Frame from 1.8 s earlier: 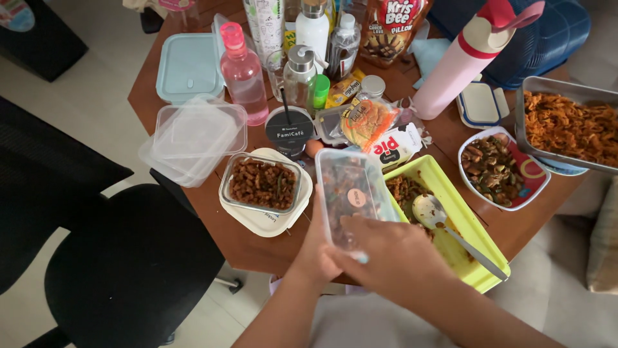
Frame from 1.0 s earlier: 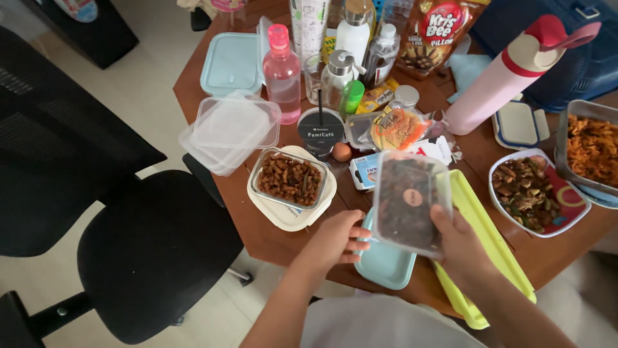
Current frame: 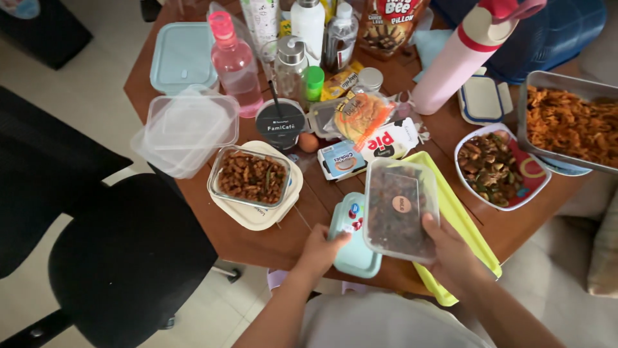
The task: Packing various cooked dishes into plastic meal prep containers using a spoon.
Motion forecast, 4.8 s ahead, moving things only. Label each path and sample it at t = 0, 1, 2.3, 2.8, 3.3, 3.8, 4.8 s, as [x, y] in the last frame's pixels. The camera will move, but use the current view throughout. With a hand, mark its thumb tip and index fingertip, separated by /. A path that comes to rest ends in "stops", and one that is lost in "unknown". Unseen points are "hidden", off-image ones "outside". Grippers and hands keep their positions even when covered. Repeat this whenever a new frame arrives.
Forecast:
clear lidded plastic food box with round sticker: [401, 210] [327, 255] [315, 183] stops
light blue snap-lock lid with cherry label: [354, 235] hidden [350, 224] [376, 233] [365, 236] [361, 233] [363, 218]
large metal serving spoon: [434, 228] [434, 228] [481, 249] [441, 240] [423, 195] [423, 188] [427, 214]
left hand: [348, 235]/[337, 237] [281, 207]/[277, 211] [327, 216]/[305, 200] [335, 224]/[313, 201] [333, 224]/[313, 206] [334, 223]/[318, 214] [338, 220]/[325, 217]
right hand: [429, 215]/[413, 205] [344, 224]/[339, 218] [508, 251]/[490, 248] [459, 247]/[443, 244] [436, 197]/[434, 194] [446, 194]/[439, 191] [461, 236]/[456, 217]

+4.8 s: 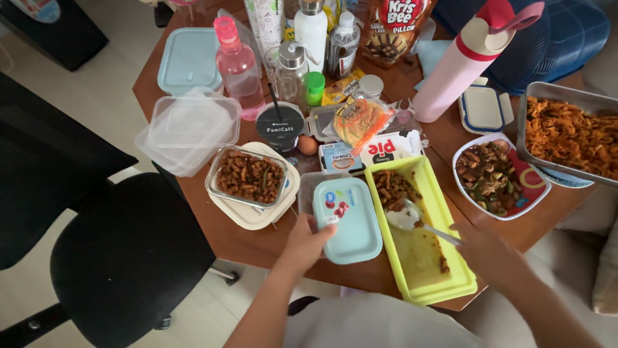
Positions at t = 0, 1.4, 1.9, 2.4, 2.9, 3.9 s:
light blue snap-lock lid with cherry label: [347, 219] [365, 222] [326, 205] [298, 187] [311, 256] [292, 175]
large metal serving spoon: [423, 225] [433, 277] hidden hidden hidden hidden
left hand: [334, 227]/[321, 224] [350, 228]/[346, 211] [289, 183]/[331, 181] [264, 176]/[297, 174] [292, 212]/[319, 237] [287, 148]/[327, 163]
right hand: [458, 249]/[453, 230] [376, 195]/[359, 204] [341, 183]/[342, 191] [312, 158]/[316, 167] [287, 181]/[292, 201] [295, 212]/[309, 177]

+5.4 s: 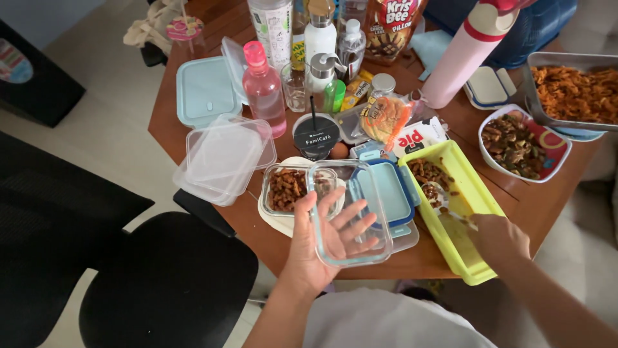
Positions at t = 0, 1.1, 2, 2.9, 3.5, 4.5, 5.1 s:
rectangular glass container: [349, 213] [461, 235] [486, 192] [498, 185] [516, 170] [508, 170] [506, 173]
large metal serving spoon: [450, 212] [467, 189] [557, 153] [545, 165] [557, 167] [546, 171] [538, 169]
left hand: [307, 193]/[342, 188] [428, 240]/[444, 217] [457, 170]/[466, 175] [474, 174]/[474, 173] [497, 156]/[490, 157] [488, 154]/[484, 157] [487, 156]/[482, 160]
right hand: [472, 230]/[470, 220] [493, 200]/[494, 196] [588, 173]/[583, 171] [574, 170]/[560, 165] [586, 167]/[567, 165] [574, 178]/[557, 173] [559, 176]/[546, 172]

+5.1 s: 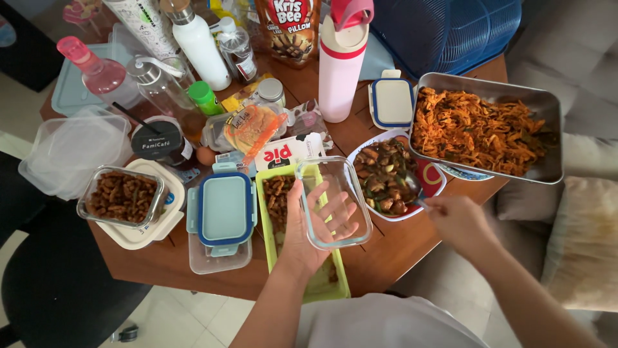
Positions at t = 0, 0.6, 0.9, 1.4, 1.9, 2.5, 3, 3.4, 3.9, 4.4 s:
rectangular glass container: [333, 202] [333, 203] [331, 203] [319, 200] [335, 184] [337, 177] [331, 177] [325, 179] [323, 191] [325, 190]
large metal serving spoon: [419, 199] [406, 203] [386, 208] [391, 199] [393, 190] [368, 190] [368, 188] [415, 163] [404, 187] [408, 179]
white and red square bowl: [395, 175] [389, 184] [380, 188] stops
left hand: [295, 183]/[326, 183] [295, 184]/[326, 184] [291, 185]/[323, 184] [276, 185]/[313, 181] [296, 170]/[329, 167] [295, 158]/[338, 155] [290, 160]/[330, 158] [283, 159]/[323, 160] [281, 174]/[322, 169] [284, 173]/[323, 170]
right hand: [432, 210]/[426, 203] [418, 212]/[412, 204] [399, 219]/[394, 210] [414, 215]/[404, 207] [432, 215]/[417, 198] [431, 237]/[391, 194] [430, 234]/[400, 198] [449, 196]/[438, 183] [440, 226]/[422, 197] [452, 226]/[426, 184]

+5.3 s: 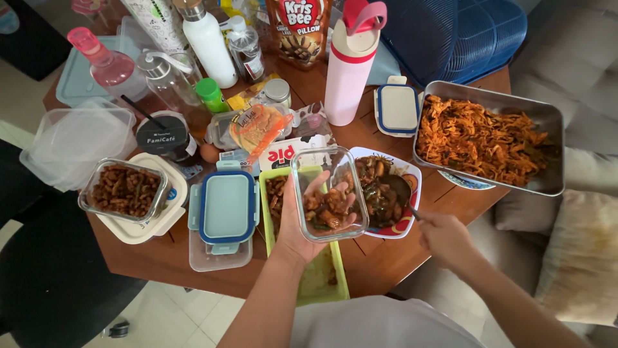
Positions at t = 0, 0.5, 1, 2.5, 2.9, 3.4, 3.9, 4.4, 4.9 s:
rectangular glass container: [329, 193] [329, 192] [328, 193] [324, 190] [331, 183] [341, 180] [340, 182] [340, 183] [336, 189]
large metal serving spoon: [406, 200] [406, 204] [403, 205] [397, 215] [427, 189] [381, 208] [383, 190] [376, 198] [396, 188]
left hand: [289, 175]/[327, 173] [287, 175]/[326, 172] [286, 176]/[324, 171] [291, 185]/[318, 185] [297, 179]/[325, 178] [309, 174]/[331, 167] [309, 173]/[340, 170] [306, 176]/[336, 175] [303, 180]/[332, 181]
right hand: [423, 223]/[414, 217] [423, 225]/[412, 221] [425, 227]/[413, 220] [426, 232]/[408, 227] [461, 215]/[439, 207] [428, 243]/[410, 222] [445, 246]/[419, 204] [434, 252]/[411, 214] [443, 235]/[427, 208]

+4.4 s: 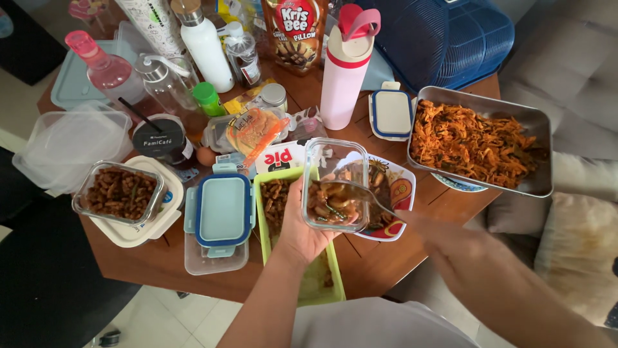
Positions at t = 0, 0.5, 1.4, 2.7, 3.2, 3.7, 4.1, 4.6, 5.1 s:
rectangular glass container: [336, 185] [332, 190] [322, 198] [322, 197] [320, 194] [326, 194] [344, 194] stops
large metal serving spoon: [372, 199] [390, 189] [399, 187] [394, 216] [398, 211] [423, 187] [394, 195] [380, 184] [377, 186]
left hand: [303, 177]/[332, 176] [299, 182]/[328, 183] [290, 192]/[318, 189] [290, 190]/[318, 189] [288, 188]/[317, 187] [296, 186]/[322, 189] [314, 182]/[343, 178] stops
right hand: [429, 251]/[406, 214] [437, 235]/[421, 209] [438, 227]/[422, 198] [415, 232]/[403, 225] [427, 230]/[411, 221] [465, 212]/[447, 203] [445, 219]/[423, 208] [432, 234]/[408, 193] [432, 234]/[410, 199]

